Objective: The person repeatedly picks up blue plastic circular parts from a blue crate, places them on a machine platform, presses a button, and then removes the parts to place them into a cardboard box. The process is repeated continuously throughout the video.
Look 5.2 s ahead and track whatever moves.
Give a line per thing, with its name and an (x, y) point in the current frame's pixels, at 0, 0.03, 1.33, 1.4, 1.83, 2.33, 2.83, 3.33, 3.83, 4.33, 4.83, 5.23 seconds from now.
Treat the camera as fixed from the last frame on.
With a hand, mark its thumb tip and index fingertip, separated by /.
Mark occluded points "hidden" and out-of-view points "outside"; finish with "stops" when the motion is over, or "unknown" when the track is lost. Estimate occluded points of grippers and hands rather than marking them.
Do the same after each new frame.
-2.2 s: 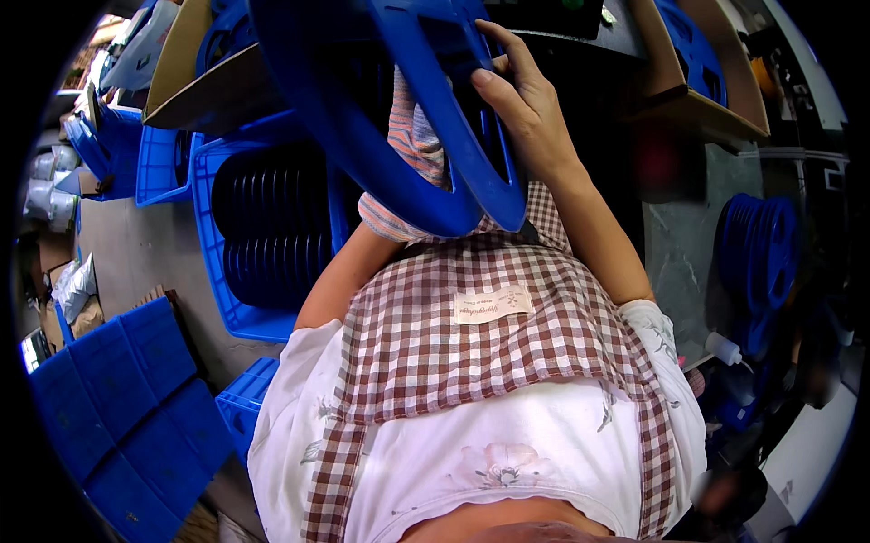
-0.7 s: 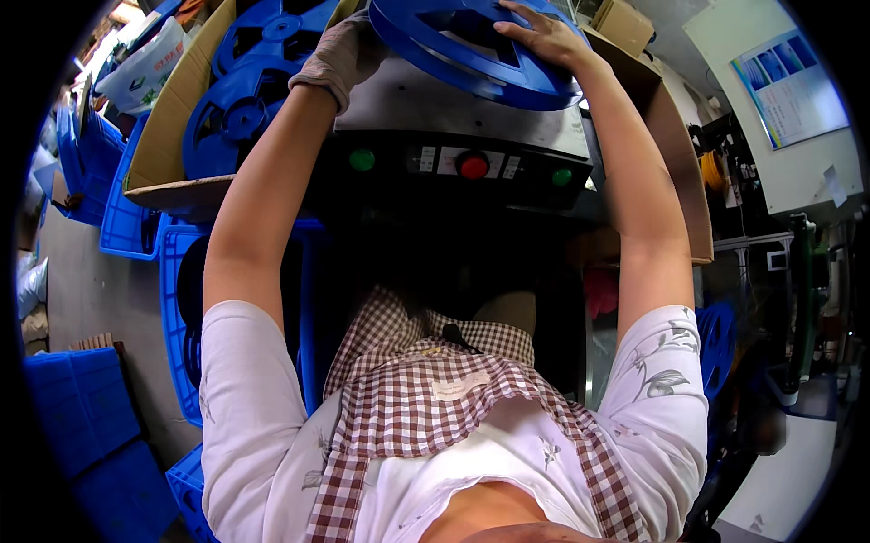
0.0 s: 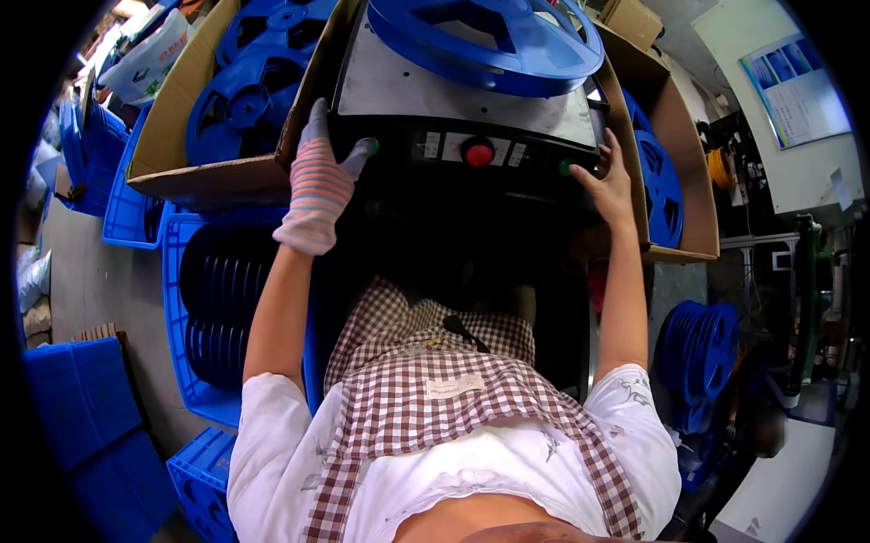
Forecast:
blue plastic double-flange reel: (485, 27) (485, 27) (444, 29) (442, 29) (448, 28) (177, 324) (279, 304) (287, 287) hidden hidden hidden hidden
blue reel half with raised hub: (655, 176) (655, 176) (658, 153) (657, 154) (750, 221) (687, 249) (662, 233) (633, 217) (641, 224) (718, 252) (717, 237) (666, 207)
blue three-spoke reel half: (250, 107) (250, 107) (250, 107) (250, 107) (250, 107) hidden hidden hidden hidden (277, 75) (245, 43) (351, 118)
left hand: (356, 142)/(324, 98) (360, 145)/(327, 100) (376, 88)/(390, 47) (383, 76)/(400, 41) (369, 18)/(379, 12) (137, 275)/(138, 267) (232, 269)/(233, 263) (273, 280)/(263, 261) (184, 220)/(184, 207) (273, 95)/(248, 52) (196, 26)/(174, 1) (287, 160)/(306, 126)
right hand: (577, 161)/(610, 127) (570, 166)/(603, 130) (664, 194)/(685, 179) (674, 184)/(693, 173) (740, 240)/(721, 205) (707, 287)/(678, 229) unknown

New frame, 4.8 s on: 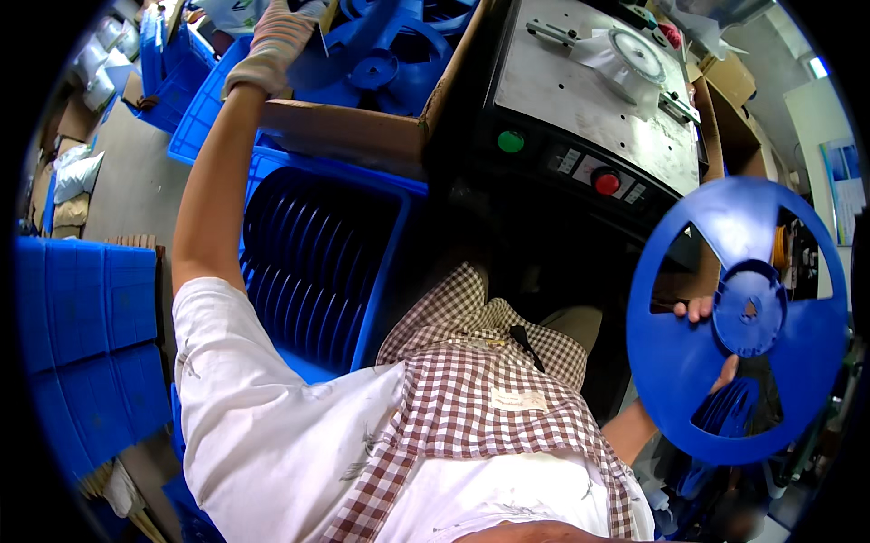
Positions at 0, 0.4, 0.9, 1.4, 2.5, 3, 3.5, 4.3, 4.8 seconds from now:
blue reel half with raised hub: (745, 312) (698, 254) (716, 318) (720, 291) (591, 243) (616, 250) (629, 247) (615, 245) (573, 227)
blue three-spoke reel half: (360, 34) (463, 140) (604, 293) (605, 288) (528, 229) (538, 225) (554, 229) (544, 228) (492, 215)
left hand: (314, 9)/outside (396, 159)/(415, 130) (528, 245)/(533, 245) (553, 292)/(572, 236) (565, 257)/(559, 205) (559, 256)/(558, 217) (568, 252)/(564, 201) (570, 267)/(560, 204) (562, 247)/(552, 195)
right hand: (735, 361)/(717, 302) (703, 293)/(669, 254) (699, 323)/(677, 295) (694, 287)/(656, 252) (598, 250)/(610, 200) (598, 255)/(604, 200) (594, 250)/(608, 196) (589, 246)/(598, 195) (590, 244)/(602, 194)

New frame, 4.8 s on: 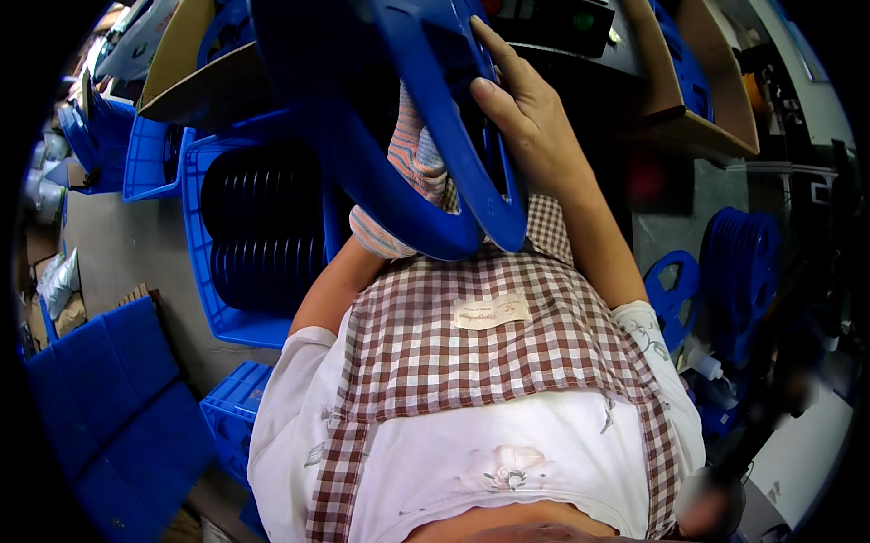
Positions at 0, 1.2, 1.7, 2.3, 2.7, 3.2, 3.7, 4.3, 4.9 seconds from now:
blue reel half with raised hub: (455, 81) (380, 94) (454, 46) outside outside outside stops
blue three-spoke reel half: (340, 109) (307, 147) (444, 88) outside outside outside stops
blue spoked plastic disc: (672, 296) (672, 296) (672, 296) (672, 296) (672, 296) (672, 296) (672, 296) (607, 201) (560, 149)
left hand: (440, 107)/(418, 58) (417, 98)/(426, 66) (441, 93)/(442, 50) outside outside (372, 11)/outside (347, 143)/(338, 126) (418, 220)/(388, 196) (415, 198)/(390, 160)
right hand: (471, 85)/(477, 28) (469, 87)/(484, 15) (507, 103)/(514, 7) unknown

